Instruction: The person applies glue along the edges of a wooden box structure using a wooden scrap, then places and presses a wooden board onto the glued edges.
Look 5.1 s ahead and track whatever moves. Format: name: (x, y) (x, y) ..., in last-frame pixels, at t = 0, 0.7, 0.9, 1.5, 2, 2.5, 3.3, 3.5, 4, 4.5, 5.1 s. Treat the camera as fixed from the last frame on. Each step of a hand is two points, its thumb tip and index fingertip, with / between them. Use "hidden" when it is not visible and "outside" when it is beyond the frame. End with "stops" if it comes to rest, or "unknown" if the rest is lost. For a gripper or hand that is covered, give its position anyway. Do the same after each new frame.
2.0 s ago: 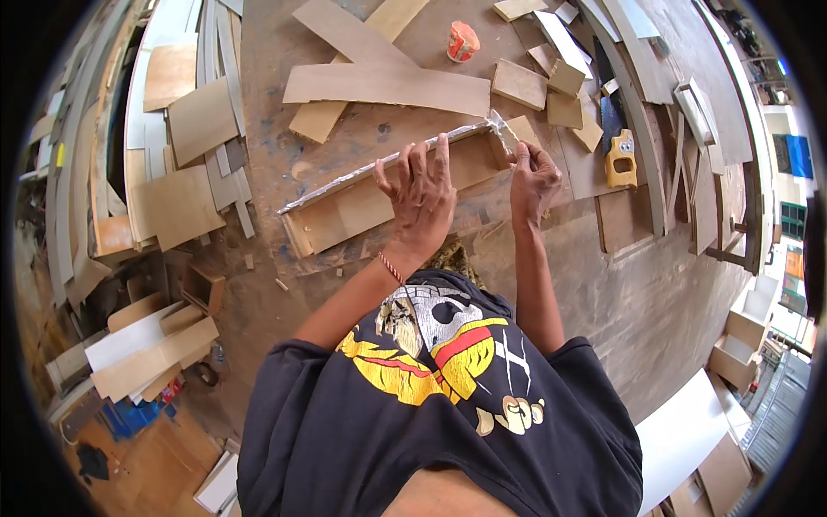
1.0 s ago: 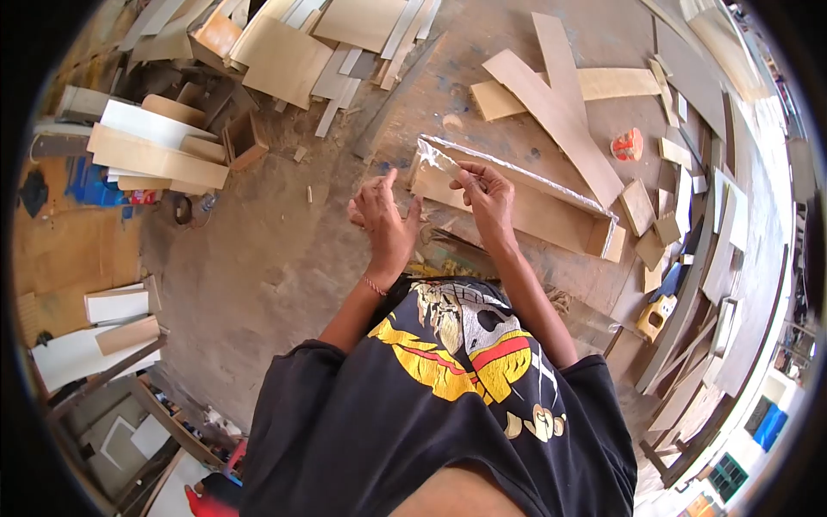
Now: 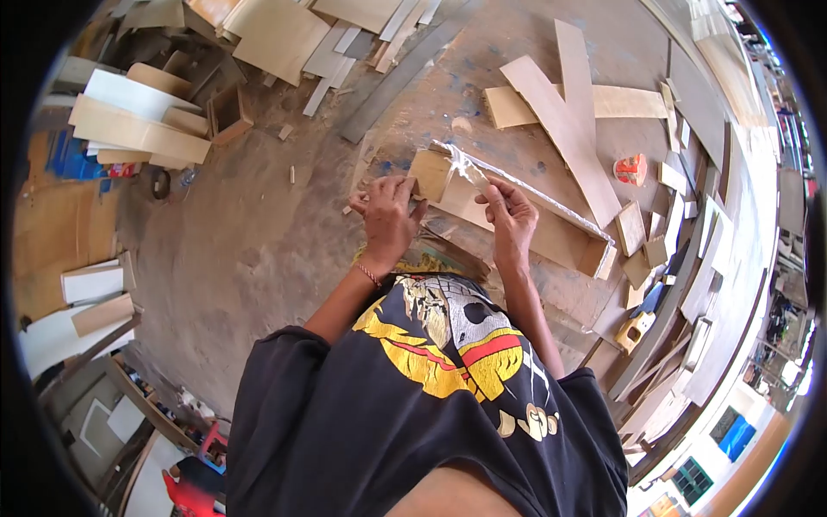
thin wooden glue stick: (474, 174) (468, 169) (451, 160) (462, 168) (442, 160) (447, 164) (451, 167) (444, 175) (433, 150) (417, 149) (422, 177)
right hand: (487, 188)/(485, 180) (482, 182)/(479, 172) (468, 178)/(466, 168) (479, 185)/(477, 180) (461, 182)/(456, 170) (467, 188)/(461, 176) (465, 195)/(462, 179) (459, 209)/(453, 191) (463, 164)/(454, 153) (443, 145)/(432, 143) (442, 195)/(440, 182)

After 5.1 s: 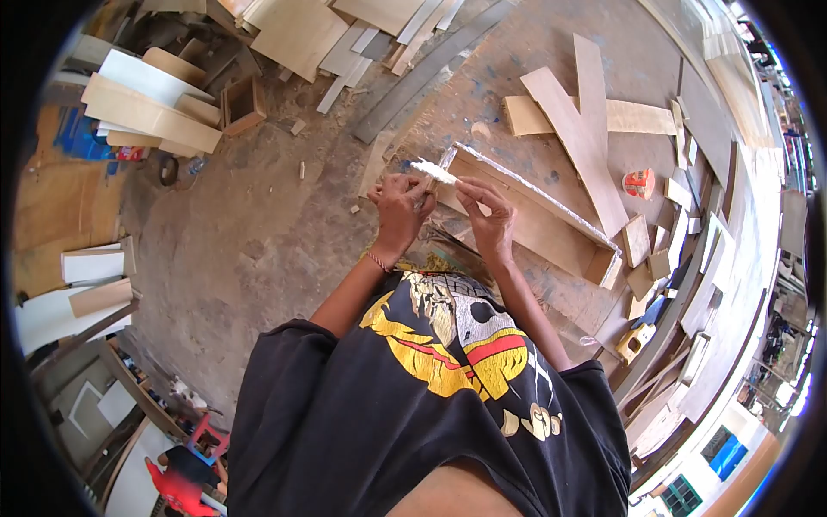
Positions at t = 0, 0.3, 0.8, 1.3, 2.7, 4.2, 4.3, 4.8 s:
thin wooden glue stick: (441, 176) (441, 184) (452, 196) (464, 178) (468, 173) (474, 170) (473, 170) (452, 210)
right hand: (459, 194)/(458, 182) (457, 203)/(454, 191) (473, 217)/(466, 206) (490, 206)/(482, 189) (484, 204)/(479, 189) (491, 207)/(486, 187) (490, 204)/(485, 183) (477, 233)/(469, 219)

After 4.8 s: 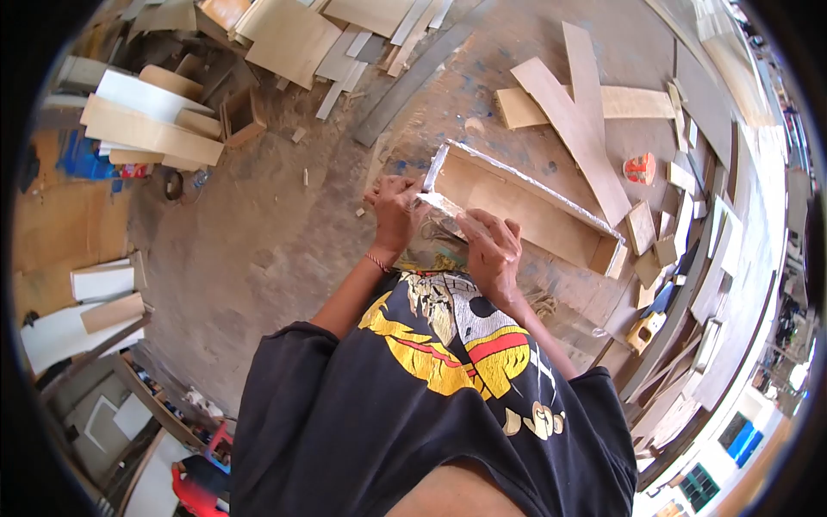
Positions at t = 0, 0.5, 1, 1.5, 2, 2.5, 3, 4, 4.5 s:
thin wooden glue stick: (446, 207) (435, 140) (433, 153) (464, 160) (452, 193) (462, 159) (481, 168) (479, 164) (460, 165)
right hand: (472, 229)/(462, 215) (469, 141)/(453, 133) (463, 143)/(452, 142) (480, 181)/(477, 170) (479, 216)/(470, 204) (487, 186)/(478, 168) (495, 199)/(490, 184) (484, 196)/(485, 178) (485, 195)/(474, 177)

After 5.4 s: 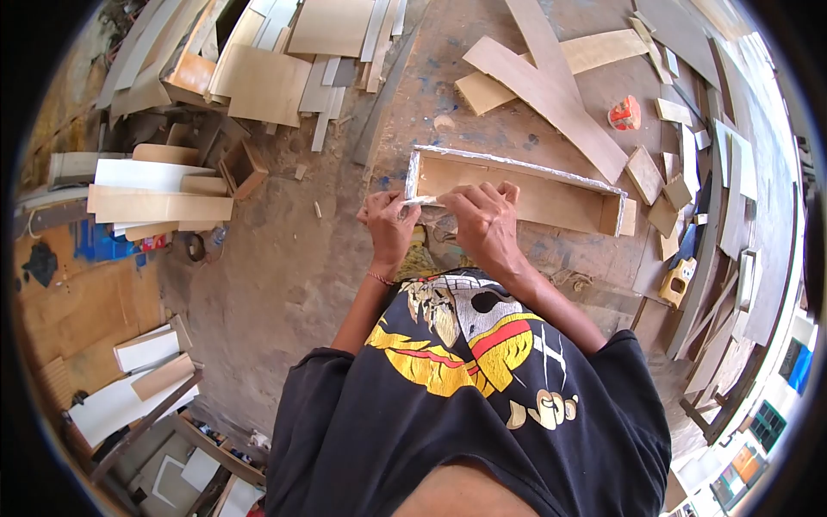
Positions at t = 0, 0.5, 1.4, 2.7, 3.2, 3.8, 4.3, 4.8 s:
thin wooden glue stick: (425, 202) (434, 200) (443, 162) (438, 198) (442, 202) (465, 187) (538, 192) (662, 168)
left hand: (417, 205)/(410, 198) (416, 205)/(411, 198) (417, 203)/(412, 198) (418, 204)/(409, 195) (418, 206)/(410, 194) (427, 215)/(419, 192) (425, 182)/(434, 157) (621, 218)/(632, 196)
right hand: (459, 209)/(445, 198) (468, 211)/(452, 199) (464, 193)/(453, 169) (466, 217)/(452, 200) (473, 217)/(458, 205) (486, 214)/(487, 196) (543, 225)/(560, 206) (670, 192)/(673, 187)

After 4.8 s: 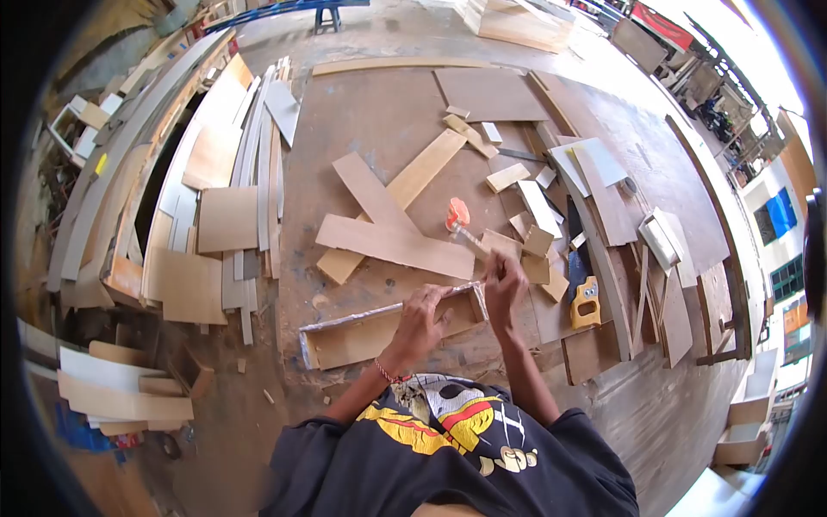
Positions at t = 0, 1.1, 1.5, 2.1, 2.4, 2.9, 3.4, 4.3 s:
thin wooden glue stick: (476, 246) (461, 226) stops
left hand: (448, 312)/(448, 290) (309, 328)/(297, 314) (272, 347)/(296, 346) (295, 360)/(300, 345) (325, 381)/(285, 330) (328, 375)/(291, 320) stops
right hand: (490, 261)/(492, 254) (500, 252)/(494, 253) (501, 283)/(478, 290) (501, 306)/(485, 284) (488, 337)/(485, 271) (479, 333)/(481, 266) stops

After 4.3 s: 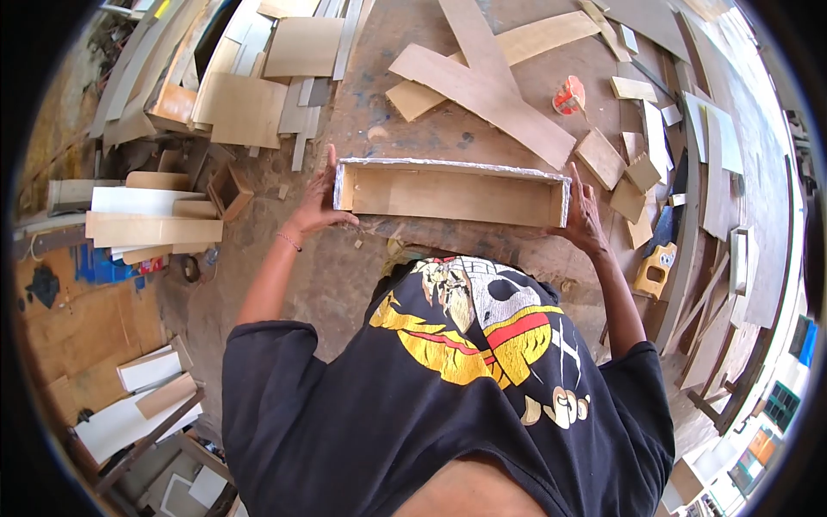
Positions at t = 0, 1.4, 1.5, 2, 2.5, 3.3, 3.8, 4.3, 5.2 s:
long thin plywood board: (487, 101) (487, 101) (487, 101) (470, 84) (421, 37) (449, 142) (453, 159) (450, 174) (460, 174)
left hand: (358, 225)/(330, 145) (337, 168)/(306, 122) (340, 158)/(309, 115) (349, 174)/(324, 138) (441, 103)/(421, 79) (332, 146)/(346, 132) (330, 157)/(330, 151) (338, 170)/(334, 159) (345, 167)/(340, 154)
right hand: (544, 233)/(576, 164) (559, 147)/(566, 133) (539, 140)/(551, 119) (523, 141)/(536, 99) (436, 139)/(489, 80) (586, 158)/(587, 146) (578, 185)/(588, 176) (567, 199)/(575, 188) (567, 204)/(577, 194)

